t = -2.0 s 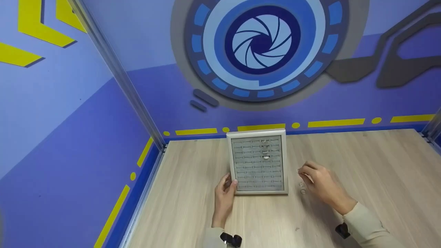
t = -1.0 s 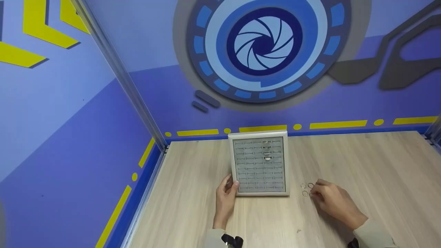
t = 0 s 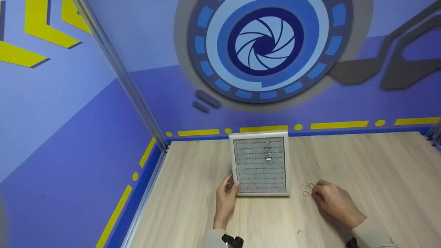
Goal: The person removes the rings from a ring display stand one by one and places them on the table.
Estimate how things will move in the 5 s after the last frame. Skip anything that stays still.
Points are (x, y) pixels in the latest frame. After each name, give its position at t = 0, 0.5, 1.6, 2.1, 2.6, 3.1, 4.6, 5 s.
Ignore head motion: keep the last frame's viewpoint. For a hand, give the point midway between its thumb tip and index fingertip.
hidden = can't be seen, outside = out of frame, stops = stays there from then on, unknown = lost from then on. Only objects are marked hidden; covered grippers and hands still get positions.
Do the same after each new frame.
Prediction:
right hand: (315, 197) (304, 184) (270, 162) (269, 161) (269, 162) (270, 163) stops

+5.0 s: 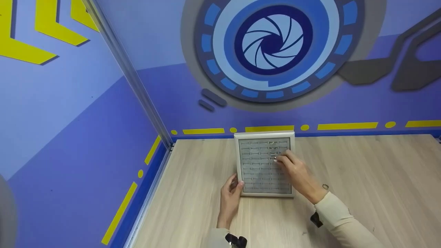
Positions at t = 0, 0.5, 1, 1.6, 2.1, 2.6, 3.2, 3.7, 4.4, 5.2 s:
ring with wide shiny face: (276, 160) (281, 165) (291, 174) (308, 177) (321, 181) (331, 186) (327, 195) (327, 195) (326, 195) hidden
right hand: (278, 164) (285, 169) (295, 178) (311, 183) (324, 189) (334, 194) (331, 200) (330, 199) (325, 191) (304, 173)

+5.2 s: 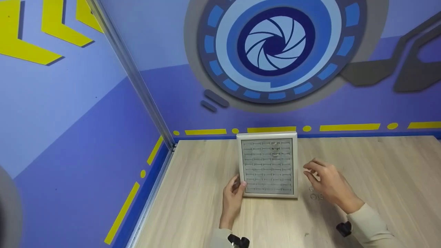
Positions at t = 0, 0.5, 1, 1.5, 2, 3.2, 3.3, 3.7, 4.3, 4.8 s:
silver band ring: (276, 154) (276, 154) (276, 154) (276, 154) (275, 154) (279, 158) (280, 160) (285, 166) (294, 174) (300, 180)
right hand: (306, 174) (295, 165) (282, 160) (277, 158) (277, 158) (281, 163) (282, 165) (288, 171) (297, 180) (303, 187)

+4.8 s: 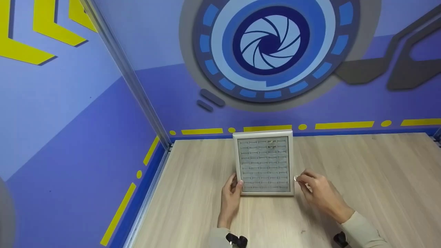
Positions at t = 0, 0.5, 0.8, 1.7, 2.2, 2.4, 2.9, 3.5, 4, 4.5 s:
silver band ring: (296, 178) (301, 183) (305, 185) (309, 197) stops
right hand: (299, 185) (305, 189) (308, 191) (312, 201) (313, 205) (313, 205) (313, 204) (305, 187) (289, 167) (276, 155)

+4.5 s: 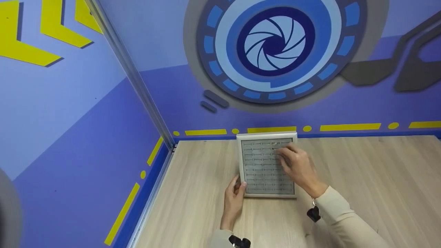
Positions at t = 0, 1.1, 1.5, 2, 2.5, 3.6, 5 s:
thin rose-gold ring: (275, 149) (275, 148) (276, 149) (277, 153) (282, 161) (296, 175) (319, 197)
right hand: (280, 157) (278, 153) (278, 154) (280, 157) (285, 165) (300, 180) (322, 201)

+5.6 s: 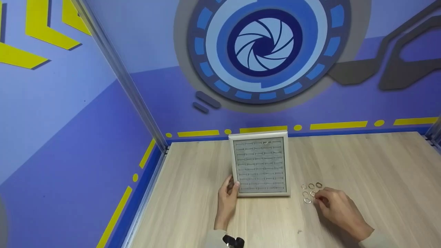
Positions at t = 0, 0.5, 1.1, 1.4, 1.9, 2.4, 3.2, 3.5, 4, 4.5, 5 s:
right hand: (317, 202) (317, 205) (317, 206) (317, 206) (316, 203) (305, 187) (282, 165) (277, 156) (272, 147) stops

